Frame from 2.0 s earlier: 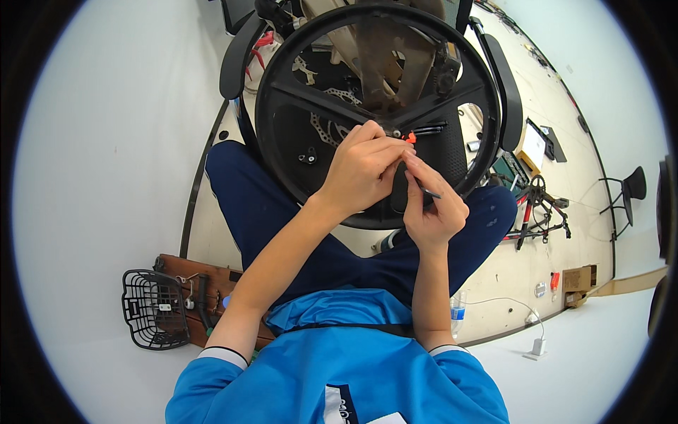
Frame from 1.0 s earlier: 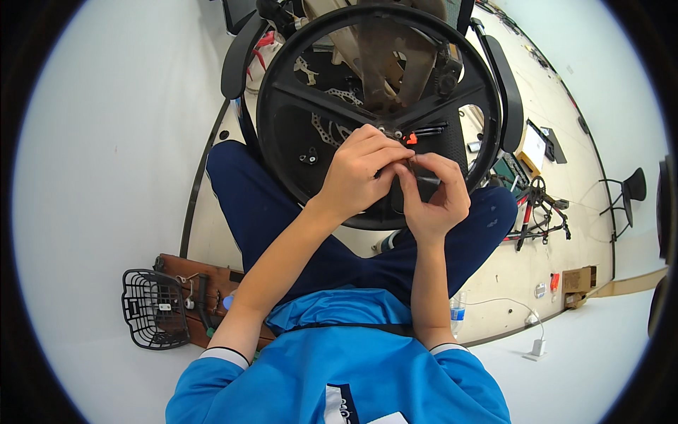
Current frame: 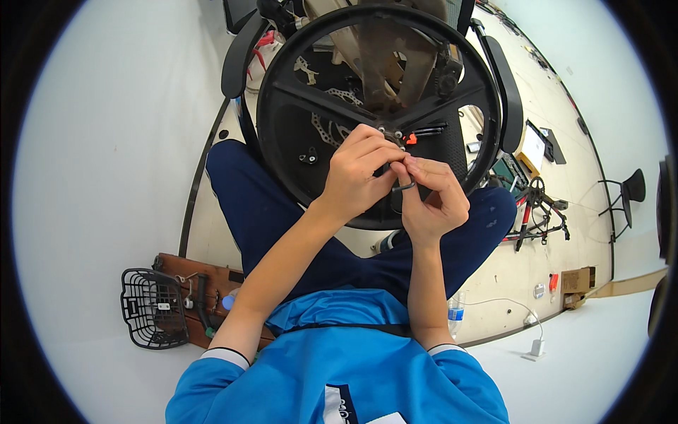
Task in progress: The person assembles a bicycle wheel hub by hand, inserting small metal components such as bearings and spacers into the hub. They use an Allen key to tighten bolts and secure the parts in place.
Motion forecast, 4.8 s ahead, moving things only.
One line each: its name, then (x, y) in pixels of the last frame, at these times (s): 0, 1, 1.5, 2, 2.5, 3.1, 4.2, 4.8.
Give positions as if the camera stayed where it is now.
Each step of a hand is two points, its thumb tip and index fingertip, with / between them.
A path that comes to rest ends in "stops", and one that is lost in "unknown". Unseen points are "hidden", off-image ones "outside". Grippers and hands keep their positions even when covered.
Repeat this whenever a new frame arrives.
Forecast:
L-shaped Allen key: (410, 180) (410, 155) hidden hidden hidden hidden hidden hidden
left hand: (397, 167)/(403, 155) (399, 160)/(404, 133) stops
right hand: (400, 165)/(410, 169) (411, 163)/(415, 152) (422, 163)/(414, 150) (423, 151)/(417, 146) (419, 163)/(410, 147) (399, 159)/(402, 150) (417, 162)/(415, 154) (424, 149)/(423, 146)

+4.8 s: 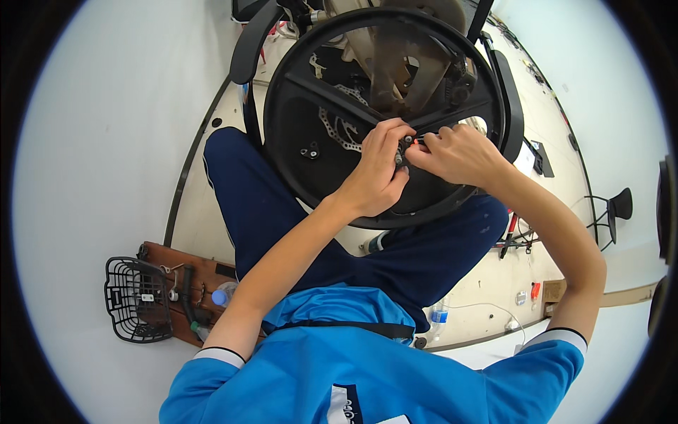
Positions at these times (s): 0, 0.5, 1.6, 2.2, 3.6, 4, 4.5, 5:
right hand: (428, 153)/(429, 151) (422, 158)/(425, 152) (434, 171)/(424, 157) (427, 156)/(421, 152) (419, 157)/(420, 148) (424, 156)/(417, 142) stops

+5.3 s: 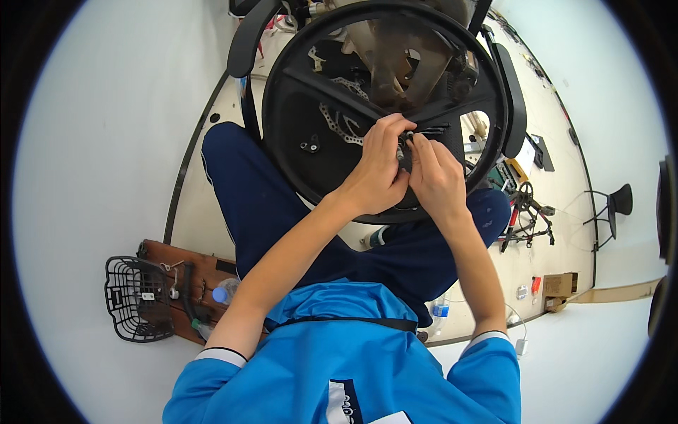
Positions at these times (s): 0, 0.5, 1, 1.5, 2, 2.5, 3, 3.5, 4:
black three-spoke bicycle wheel: (386, 113) (384, 113) (385, 114) (384, 116) (383, 117) (383, 116) (382, 116) (381, 135) (383, 146)
L-shaped Allen key: hidden hidden hidden hidden hidden hidden (423, 132) (430, 172) (418, 197)
left hand: (399, 170)/(412, 125) (400, 170)/(412, 124) (399, 170)/(410, 123) (398, 176)/(413, 130) (401, 175)/(414, 129) (400, 175)/(412, 128) (401, 175)/(413, 130) (406, 173)/(405, 157) (399, 186)/(402, 171)
right hand: (409, 147)/(415, 142) (430, 149)/(422, 137) (431, 148)/(420, 134) (428, 152)/(429, 144) (430, 156)/(422, 146) (433, 151)/(423, 142) (440, 135)/(435, 127) (448, 169)/(443, 167) (428, 202)/(427, 198)

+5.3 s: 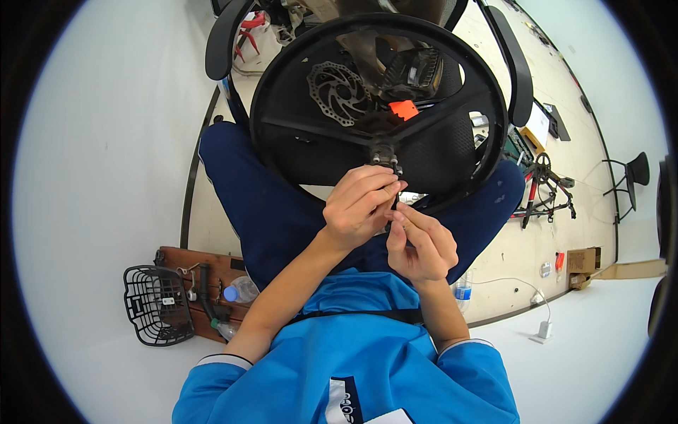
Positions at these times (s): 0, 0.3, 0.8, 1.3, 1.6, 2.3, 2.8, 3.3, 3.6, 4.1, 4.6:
L-shaped Allen key: (394, 205) (395, 193) (396, 188) (398, 187) (393, 188) (370, 196) (375, 196) (382, 185) (369, 184) (371, 203) (368, 211)
left hand: (400, 190)/(396, 185) (401, 186)/(397, 173) (393, 174)/(395, 167) (390, 168)/(396, 160) (394, 169)/(395, 162) (368, 172)/(374, 165) (374, 171)/(376, 164) (372, 167)/(379, 159) (366, 169)/(374, 159) (369, 174)/(375, 158) (372, 183)/(374, 161)
right hand: (392, 217)/(396, 210) (398, 212)/(393, 207) (394, 215)/(397, 200) (420, 197)/(423, 192) (389, 198)/(403, 202) (366, 216)/(377, 205) (369, 213)/(379, 204) (378, 200)/(388, 206) (355, 197)/(364, 208) (380, 213)/(361, 190) (371, 226)/(365, 209)

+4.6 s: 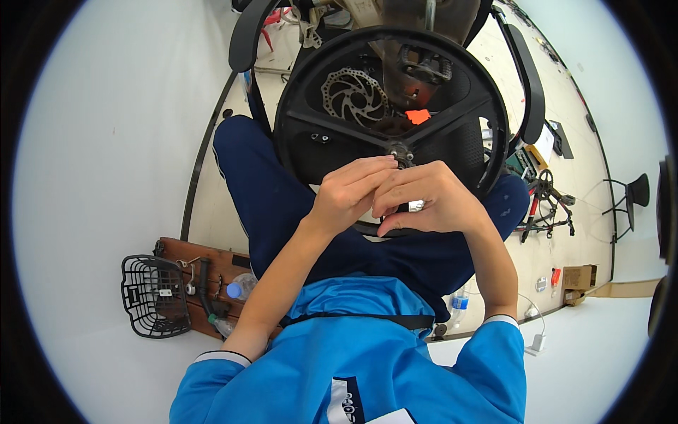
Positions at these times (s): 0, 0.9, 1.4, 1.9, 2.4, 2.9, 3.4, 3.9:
L-shaped Allen key: (382, 216) (376, 206) (376, 203) (382, 224) (367, 220) (369, 209) (383, 213) (383, 211)
left hand: (387, 189)/(392, 168) (379, 207)/(385, 185) (378, 206)/(384, 183) (376, 199)/(390, 179) (371, 197)/(385, 178) (377, 199)/(385, 176) (381, 213)/(389, 194) (380, 212)/(391, 191)
right hand: (385, 232)/(381, 215) (365, 245)/(363, 231) (368, 244)/(365, 228) (374, 227)/(383, 216) (361, 228)/(371, 209) (354, 213)/(370, 203) (360, 241)/(371, 224) (360, 241)/(372, 225)

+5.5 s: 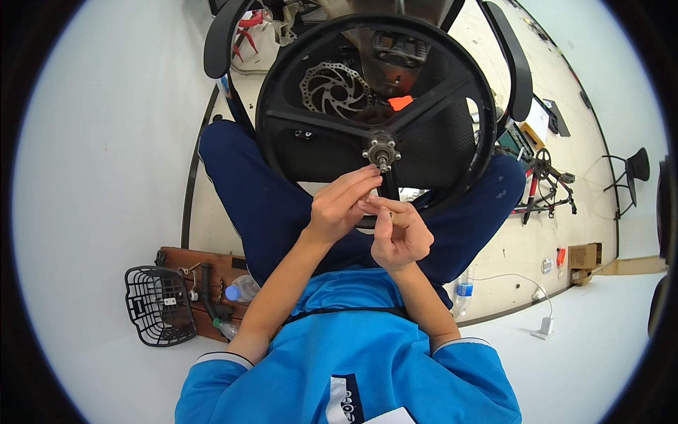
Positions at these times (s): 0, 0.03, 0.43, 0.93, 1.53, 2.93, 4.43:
L-shaped Allen key: (377, 194) (378, 194) (376, 193) (377, 194) (394, 213) (398, 199) (403, 218)
left hand: (377, 195)/(377, 176) (376, 195)/(377, 175) (364, 190)/(377, 177) (364, 188)/(376, 175) (374, 198)/(390, 188) (385, 185)/(392, 178) (391, 208)/(396, 201)
right hand: (371, 209)/(379, 216) (370, 210)/(378, 216) (385, 226)/(377, 210) (393, 209)/(401, 201) (405, 234)/(405, 229) (420, 222)/(419, 212) (402, 224)/(411, 218)

